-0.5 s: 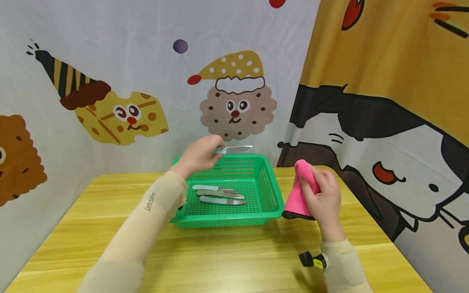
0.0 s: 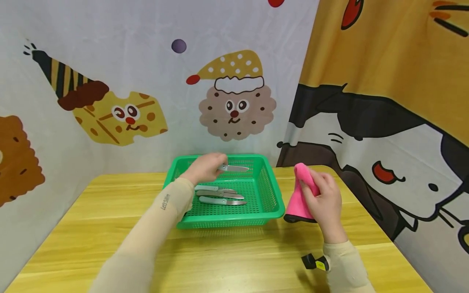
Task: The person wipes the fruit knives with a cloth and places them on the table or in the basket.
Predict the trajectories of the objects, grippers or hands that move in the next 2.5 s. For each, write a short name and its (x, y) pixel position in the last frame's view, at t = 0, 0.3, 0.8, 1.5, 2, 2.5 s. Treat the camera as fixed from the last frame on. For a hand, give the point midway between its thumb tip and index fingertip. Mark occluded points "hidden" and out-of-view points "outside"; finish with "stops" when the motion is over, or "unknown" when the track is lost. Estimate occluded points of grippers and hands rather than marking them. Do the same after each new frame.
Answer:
fruit knife with pale handle: (228, 168) (227, 177) (224, 182) (221, 191) (219, 196) (219, 196)
left hand: (225, 170) (225, 178) (223, 184) (222, 190) (224, 175) unknown

